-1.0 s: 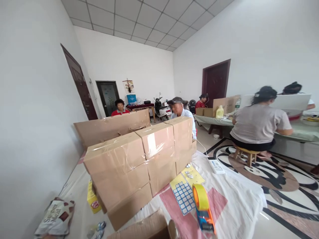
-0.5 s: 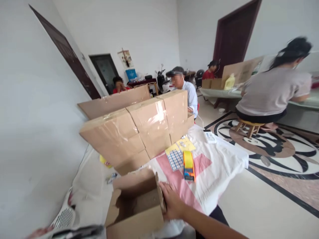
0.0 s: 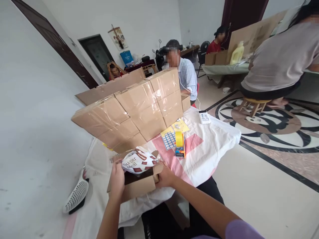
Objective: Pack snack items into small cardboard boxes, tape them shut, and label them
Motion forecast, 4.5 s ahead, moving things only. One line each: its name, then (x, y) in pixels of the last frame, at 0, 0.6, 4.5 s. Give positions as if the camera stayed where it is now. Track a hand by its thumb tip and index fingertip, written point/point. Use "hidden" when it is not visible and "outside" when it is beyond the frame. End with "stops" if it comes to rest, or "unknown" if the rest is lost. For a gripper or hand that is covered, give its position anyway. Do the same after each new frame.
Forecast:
small cardboard box with yellowish tape: (136, 178) (135, 172) (141, 167)
right hand: (152, 190)/(150, 163) (153, 188)/(152, 160) (176, 146)/(179, 143)

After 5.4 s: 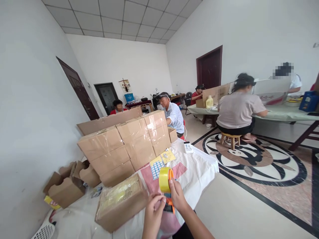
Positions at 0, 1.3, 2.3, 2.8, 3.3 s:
tape dispenser with yellow roll: (166, 188) (169, 202) (176, 203) (170, 203) (170, 201)
left hand: (165, 196)/(166, 197) (166, 226)/outside unknown
right hand: (170, 178)/(166, 187) (176, 200)/(171, 207) (183, 196)/(176, 197) (177, 200)/(173, 195) (177, 187)/(174, 198)

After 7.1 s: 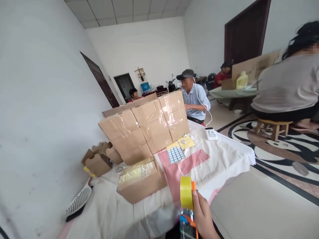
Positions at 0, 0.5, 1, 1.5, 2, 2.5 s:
tape dispenser with yellow roll: (188, 204) (190, 212) (206, 187) (186, 157) stops
strip of clear tape: hidden hidden (148, 216) (142, 197) (140, 219) (132, 174)
right hand: (193, 193)/(189, 201) (199, 194)/(190, 197) (210, 164)/(200, 172) (187, 151)/(188, 150) (137, 216)/(139, 218) (141, 163)/(139, 166)

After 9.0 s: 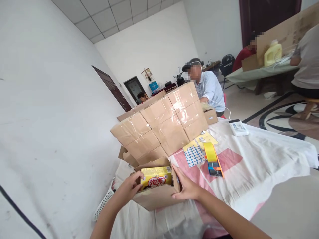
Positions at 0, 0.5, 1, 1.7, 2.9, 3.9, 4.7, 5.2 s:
tape dispenser with yellow roll: (213, 159) (213, 159) (213, 159) (213, 159) (213, 159) (209, 164) (210, 168) (210, 172)
small brown cardboard box: (156, 189) (156, 190) (157, 190) (155, 191) (164, 186) hidden hidden (157, 187)
left hand: (140, 185)/(143, 180) (146, 190)/(150, 182) (145, 189)/(149, 188) (131, 188)/(121, 176) (163, 190)/(159, 177) unknown
right hand: (174, 200)/(173, 164) (175, 200)/(173, 164) (175, 199)/(173, 165) (176, 199)/(172, 166) (175, 176)/(173, 165) (209, 158)/(208, 158) (223, 165)/(213, 169) (217, 161)/(216, 175)

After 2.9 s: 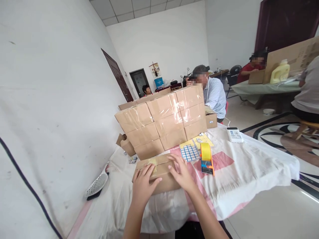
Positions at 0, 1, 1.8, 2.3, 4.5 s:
tape dispenser with yellow roll: (206, 158) (202, 161) (203, 165) (202, 168) (207, 154)
right hand: (172, 166)/(171, 156) (204, 155)/(203, 156) (216, 163)/(206, 166) (212, 158)/(208, 171) (187, 215)/(184, 196)

